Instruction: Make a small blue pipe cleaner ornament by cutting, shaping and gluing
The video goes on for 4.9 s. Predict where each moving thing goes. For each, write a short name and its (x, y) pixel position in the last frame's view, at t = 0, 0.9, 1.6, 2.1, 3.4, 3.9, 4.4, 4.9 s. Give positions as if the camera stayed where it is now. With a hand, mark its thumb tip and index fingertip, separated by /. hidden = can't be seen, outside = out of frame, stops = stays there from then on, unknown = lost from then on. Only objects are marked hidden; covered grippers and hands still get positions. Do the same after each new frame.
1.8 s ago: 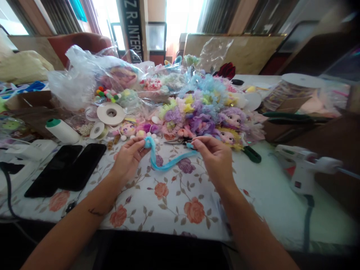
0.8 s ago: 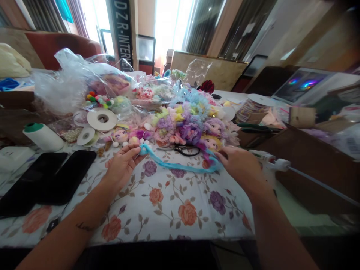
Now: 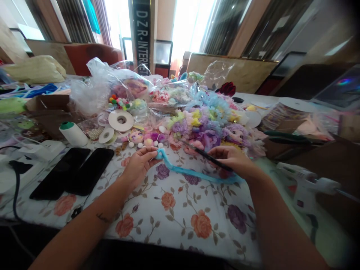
blue pipe cleaner: (190, 173) (190, 172) (190, 172) (185, 169) stops
black-handled scissors: (209, 157) (269, 120) (227, 138) (186, 171) (184, 172) (184, 175) (182, 177) (183, 179)
left hand: (157, 151)/(156, 150) (161, 153)/(160, 151) (163, 155)/(161, 155) (153, 144)/(150, 143) (157, 149)/(154, 145) (158, 150)/(154, 146) stops
right hand: (208, 161)/(206, 159) (245, 127)/(243, 119) (221, 133)/(213, 145) (188, 183)/(190, 192) (180, 185)/(183, 193) (176, 188)/(183, 193) (179, 189)/(189, 190) (183, 189)/(191, 192)

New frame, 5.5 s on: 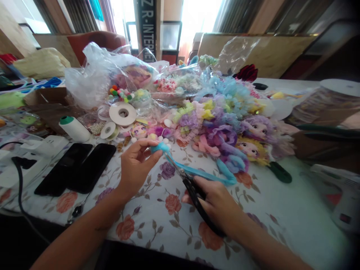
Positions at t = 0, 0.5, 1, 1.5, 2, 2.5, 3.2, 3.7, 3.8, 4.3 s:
black-handled scissors: (191, 189) (193, 190) (199, 187) stops
right hand: (184, 190)/(193, 197) (180, 192)/(193, 198) (195, 188)/(200, 201) (201, 177)/(193, 208) (202, 176)/(194, 207) (199, 180)/(198, 209) (202, 179)/(198, 211) (201, 178)/(197, 212) (201, 179)/(199, 212) (198, 179)/(199, 212)

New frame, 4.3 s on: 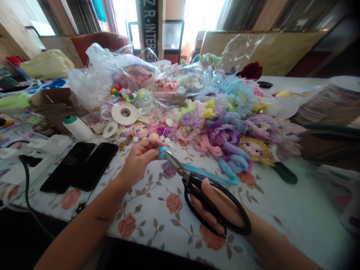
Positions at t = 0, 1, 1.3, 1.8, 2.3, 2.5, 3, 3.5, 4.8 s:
left hand: (162, 149)/(164, 145) (160, 145)/(157, 149) (162, 146)/(161, 149) (162, 147)/(161, 150) stops
right hand: (199, 178)/(200, 212) (199, 181)/(193, 213) (199, 176)/(194, 213) (198, 174)/(195, 210) (199, 173)/(195, 211) (200, 173)/(196, 211) (202, 176)/(194, 211) (199, 180)/(194, 214) (201, 175)/(194, 209)

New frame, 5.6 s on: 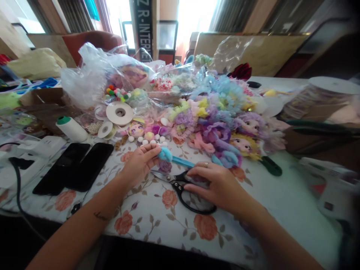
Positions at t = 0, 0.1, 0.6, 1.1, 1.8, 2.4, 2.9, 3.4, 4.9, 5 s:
blue pipe cleaner: (181, 161) (180, 161) (178, 167) (178, 164) hidden hidden (171, 157) (181, 165) (183, 163) (183, 163)
left hand: (162, 147)/(161, 149) (168, 153)/(167, 156) (176, 167)/(179, 168) (170, 161)/(171, 160) (169, 152)/(166, 154) (168, 150)/(170, 149) (166, 150)/(166, 147) (176, 161)/(177, 157) (173, 158)/(172, 156) (174, 159)/(175, 154)
right hand: (187, 183)/(188, 179) (190, 171)/(188, 172) (184, 172)/(180, 171) (190, 166)/(190, 170) (78, 98)/(80, 102) (44, 91)/(56, 98) (184, 156)/(181, 154) (177, 168)/(178, 162) (179, 165)/(177, 153) (180, 165)/(177, 151)

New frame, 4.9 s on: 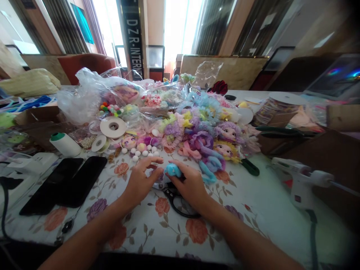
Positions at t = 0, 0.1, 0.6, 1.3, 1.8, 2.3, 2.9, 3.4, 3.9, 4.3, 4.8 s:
blue pipe cleaner: (173, 170) (172, 170) (169, 172) (169, 177) (169, 178) (168, 177) (168, 179) (167, 177) (167, 173) (166, 172) (165, 175)
left hand: (163, 166)/(163, 165) (164, 166)/(165, 162) (168, 173)/(167, 165) (169, 180)/(167, 171) (167, 178)/(170, 170) (166, 175)/(169, 167) (168, 178)/(168, 175) (165, 173)/(165, 171) (165, 171)/(165, 164) (164, 170)/(166, 164) (170, 183)/(171, 169)
right hand: (170, 173)/(168, 162) (170, 173)/(167, 160) (171, 175)/(166, 156) (175, 172)/(173, 168) (172, 172)/(174, 177) (172, 173)/(172, 176) (170, 173)/(170, 178) (173, 171)/(173, 173) (167, 180)/(173, 175) (172, 173)/(170, 173) (170, 175)/(168, 176)

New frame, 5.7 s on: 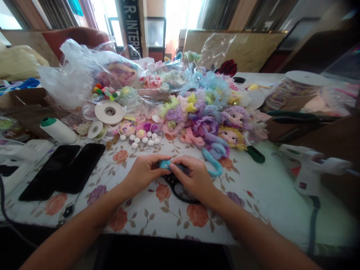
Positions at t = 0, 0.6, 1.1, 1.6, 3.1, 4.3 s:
blue pipe cleaner: (165, 164) (164, 164) (167, 165) (168, 163) (159, 148) (161, 150)
white hot glue gun: (310, 166) (310, 166) (310, 166) (310, 166) (200, 174) (197, 175)
left hand: (170, 171)/(172, 158) (170, 171)/(170, 157) (172, 173)/(173, 156) (171, 172)/(172, 157) (158, 150)/(159, 140) (162, 155)/(161, 140)
right hand: (171, 164)/(169, 167) (169, 165)/(168, 169) (173, 162)/(174, 167) (174, 159)/(176, 164) (181, 187)/(180, 187) (180, 182)/(182, 190)

